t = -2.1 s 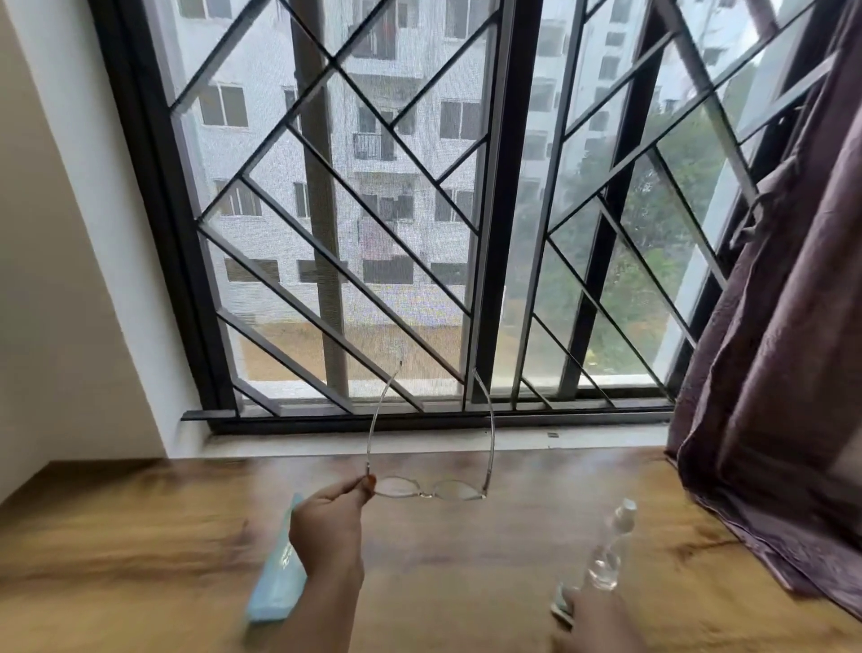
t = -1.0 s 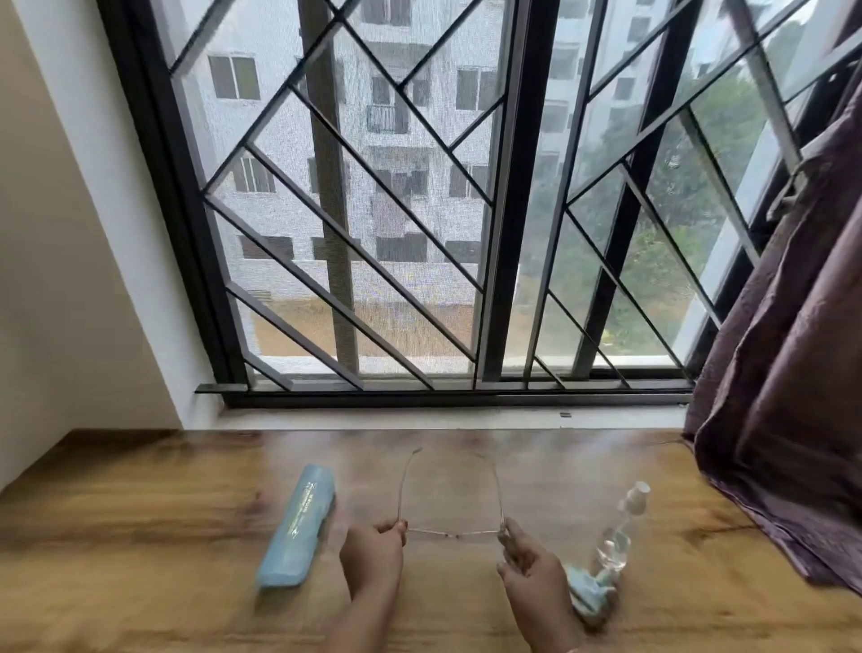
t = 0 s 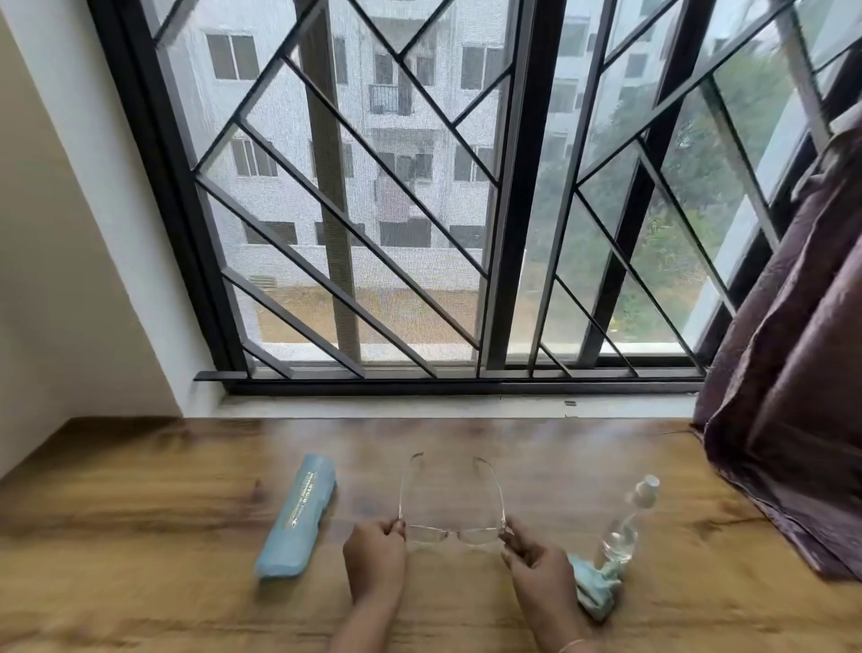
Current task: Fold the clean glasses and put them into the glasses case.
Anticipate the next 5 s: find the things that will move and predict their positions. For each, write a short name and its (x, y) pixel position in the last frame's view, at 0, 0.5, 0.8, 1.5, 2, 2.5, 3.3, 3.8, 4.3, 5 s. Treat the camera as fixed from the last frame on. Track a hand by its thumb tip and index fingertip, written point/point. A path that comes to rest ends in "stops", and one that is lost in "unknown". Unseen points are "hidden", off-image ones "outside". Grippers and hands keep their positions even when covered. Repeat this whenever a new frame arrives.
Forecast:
clear-framed glasses: (453, 532) (455, 501) (458, 487) (470, 471) (469, 475) (466, 473) (463, 479) (462, 490) (460, 464) (463, 467)
left hand: (399, 528)/(404, 539) (393, 504)/(412, 517) (386, 488)/(406, 502) (392, 476)/(403, 484) (392, 480)/(405, 483) (390, 484)/(407, 472) (397, 488)/(405, 498) (397, 504)/(405, 510) (404, 461)/(407, 461) (398, 458)/(412, 430)
right hand: (505, 561)/(498, 520) (513, 520)/(503, 493) (510, 499)/(509, 481) (542, 477)/(529, 462) (541, 484)/(528, 470) (543, 487)/(523, 470) (521, 499)/(519, 504) (518, 512)/(519, 514) (519, 478)/(515, 467) (531, 468)/(529, 458)

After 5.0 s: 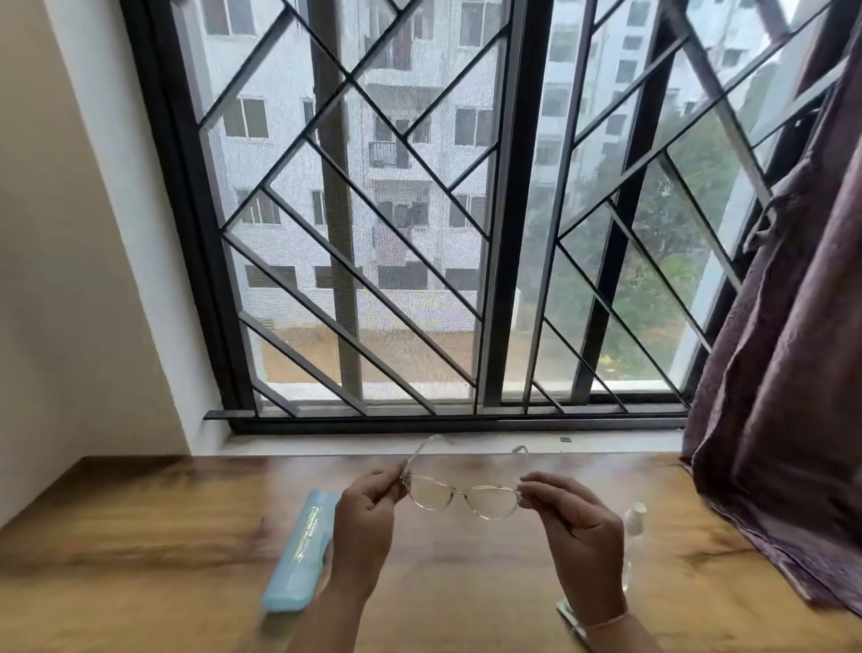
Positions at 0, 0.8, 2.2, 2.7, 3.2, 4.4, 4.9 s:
clear-framed glasses: (462, 494) (515, 434) (471, 479) (468, 474) (466, 471) (458, 477) (461, 480)
left hand: (402, 487)/(415, 459) (533, 444)/(489, 441) (411, 446)/(417, 429) (404, 451)/(418, 433) (401, 451)/(412, 431) (433, 462)/(437, 462) (434, 472)/(435, 478)
right hand: (524, 494)/(522, 483) (477, 488)/(466, 497) (536, 481)/(528, 458) (539, 476)/(515, 459) (523, 469)/(510, 443) (514, 479)/(502, 468) (513, 477)/(504, 467)

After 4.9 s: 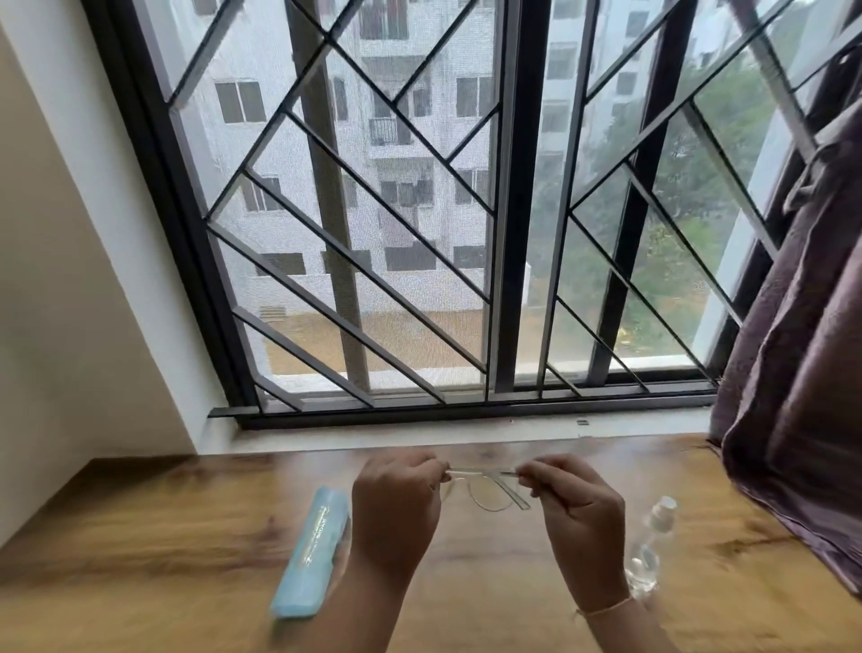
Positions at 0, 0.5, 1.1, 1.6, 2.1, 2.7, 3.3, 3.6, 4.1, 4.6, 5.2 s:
clear-framed glasses: (471, 482) (417, 436) (435, 465) (459, 465) (465, 518) (471, 586) (470, 595) stops
left hand: (442, 474)/(444, 480) (433, 443)/(434, 437) (469, 459)/(463, 461) (477, 472)/(479, 462) (416, 546)/(430, 513) (396, 604)/(409, 545) (398, 621)/(407, 580) (401, 624)/(412, 589) (397, 639)/(409, 589) (359, 605)/(337, 553) (345, 599)/(316, 598)
right hand: (529, 475)/(518, 467) (518, 418)/(505, 398) (515, 466)/(505, 444) (539, 464)/(527, 447) (536, 522)/(523, 501) (542, 591)/(518, 561) (532, 593)/(515, 574) (540, 596)/(519, 578) (538, 599)/(511, 575) (488, 543)/(460, 514) (362, 517)/(340, 493)

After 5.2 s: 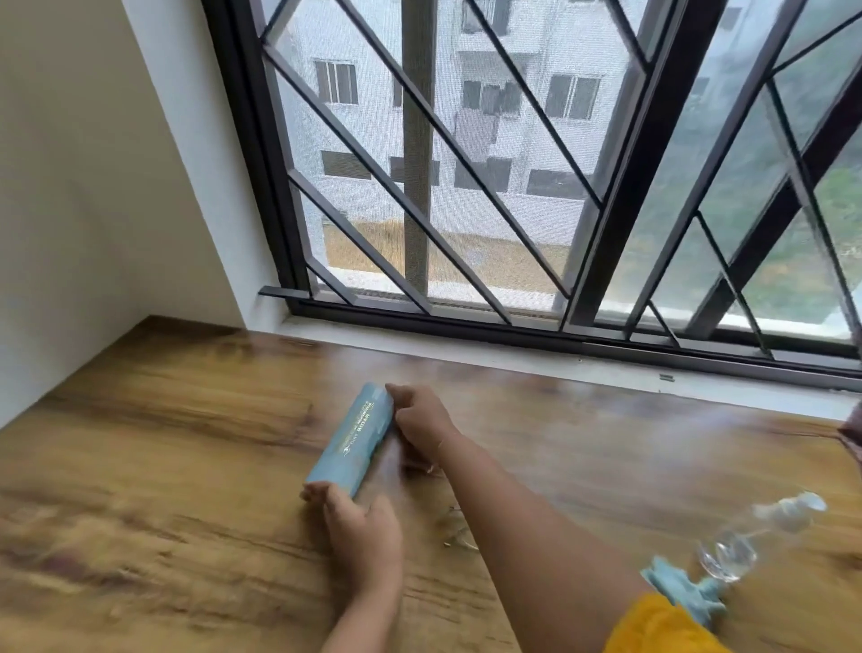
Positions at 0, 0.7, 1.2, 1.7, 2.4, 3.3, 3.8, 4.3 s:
clear-framed glasses: (461, 529) (461, 529) (461, 529) (461, 529) (461, 529) (532, 508) (515, 441) (510, 449)
light blue glasses case: (352, 442) (502, 447) stops
left hand: (377, 505)/(347, 493) (444, 462)/(452, 428) (457, 464)/(429, 411) (457, 454)/(439, 398) (457, 452)/(445, 400) stops
right hand: (403, 425)/(384, 396) (571, 502)/(533, 454) (561, 485)/(562, 423) (559, 423)/(548, 416) (573, 455)/(574, 413) (586, 515)/(568, 505) (565, 441)/(554, 434) (555, 452)/(550, 440)

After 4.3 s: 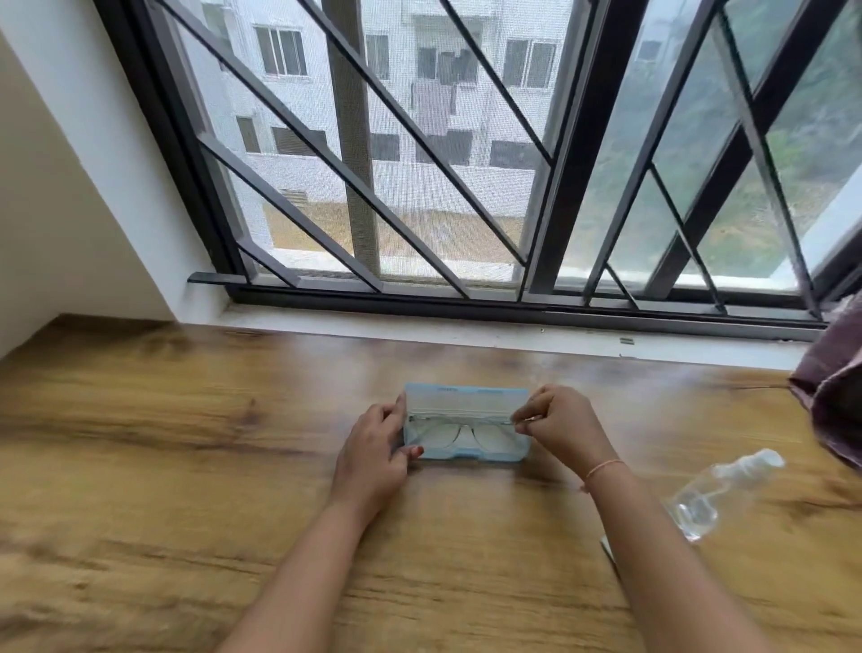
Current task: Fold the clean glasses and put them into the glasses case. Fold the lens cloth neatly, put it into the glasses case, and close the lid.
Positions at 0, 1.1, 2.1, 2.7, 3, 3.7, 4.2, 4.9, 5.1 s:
light blue glasses case: (466, 425) (466, 434) (472, 446) stops
pale green lens cloth: (607, 549) (631, 555) (612, 540) (517, 541) (514, 521) (500, 585) (514, 528) (509, 563) (488, 587)
left hand: (415, 441)/(403, 384) (416, 443)/(402, 394) (427, 479)/(412, 449) (485, 507)/(494, 506) (469, 482)/(485, 490) (508, 524)/(523, 533) (460, 487)/(470, 505) (486, 509)/(483, 524) (535, 563)/(536, 561)
right hand: (517, 427)/(512, 416) (640, 635)/(643, 608) (625, 576)/(611, 553) (536, 536)/(519, 535) (553, 564)/(568, 554) (489, 586)/(478, 541) (557, 527)/(550, 516) (555, 565)/(548, 546) (497, 614)/(486, 526)

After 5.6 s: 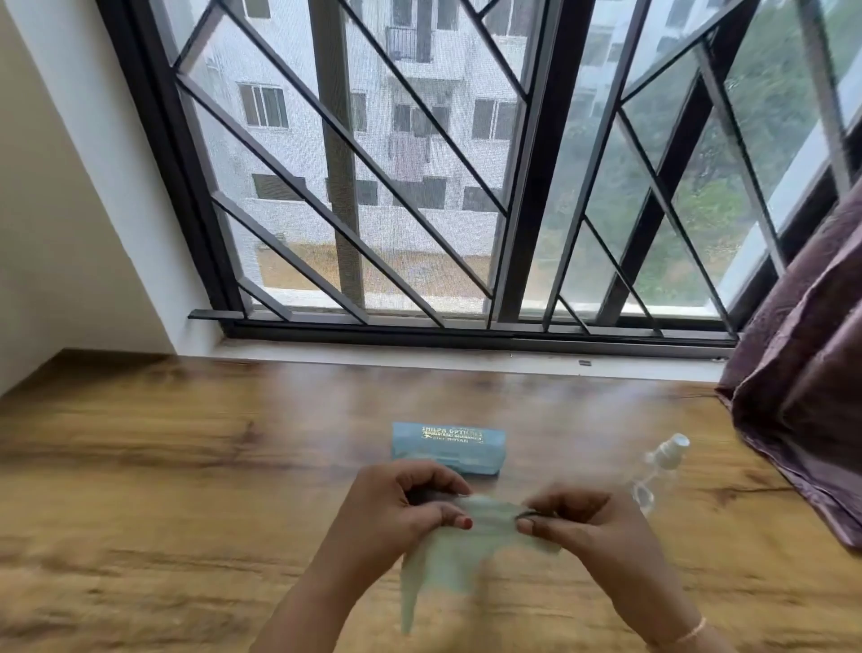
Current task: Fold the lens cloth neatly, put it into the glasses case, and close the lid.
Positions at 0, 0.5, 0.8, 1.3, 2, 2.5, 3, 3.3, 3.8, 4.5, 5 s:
pale green lens cloth: (461, 545) (477, 521) (472, 483) (478, 574) (480, 554) (478, 553) (475, 558) (519, 554) (522, 548) (515, 554) (463, 549)
left hand: (463, 522)/(468, 499) (396, 471)/(430, 458) (410, 505)/(423, 496) (394, 606)/(419, 587) (419, 515)/(426, 510) (435, 628)/(430, 571) (433, 571)/(439, 558) (509, 563)/(511, 565) (533, 577)/(538, 576) (482, 557)/(475, 563) (425, 521)/(433, 524)
right hand: (514, 532)/(523, 529) (539, 499)/(528, 489) (529, 518)/(528, 515) (546, 640)/(517, 609) (527, 536)/(510, 529) (427, 543)/(416, 538) (456, 520)/(445, 518) (529, 538)/(518, 529) (568, 550)/(537, 533) (539, 585)/(540, 575) (491, 543)/(494, 546)

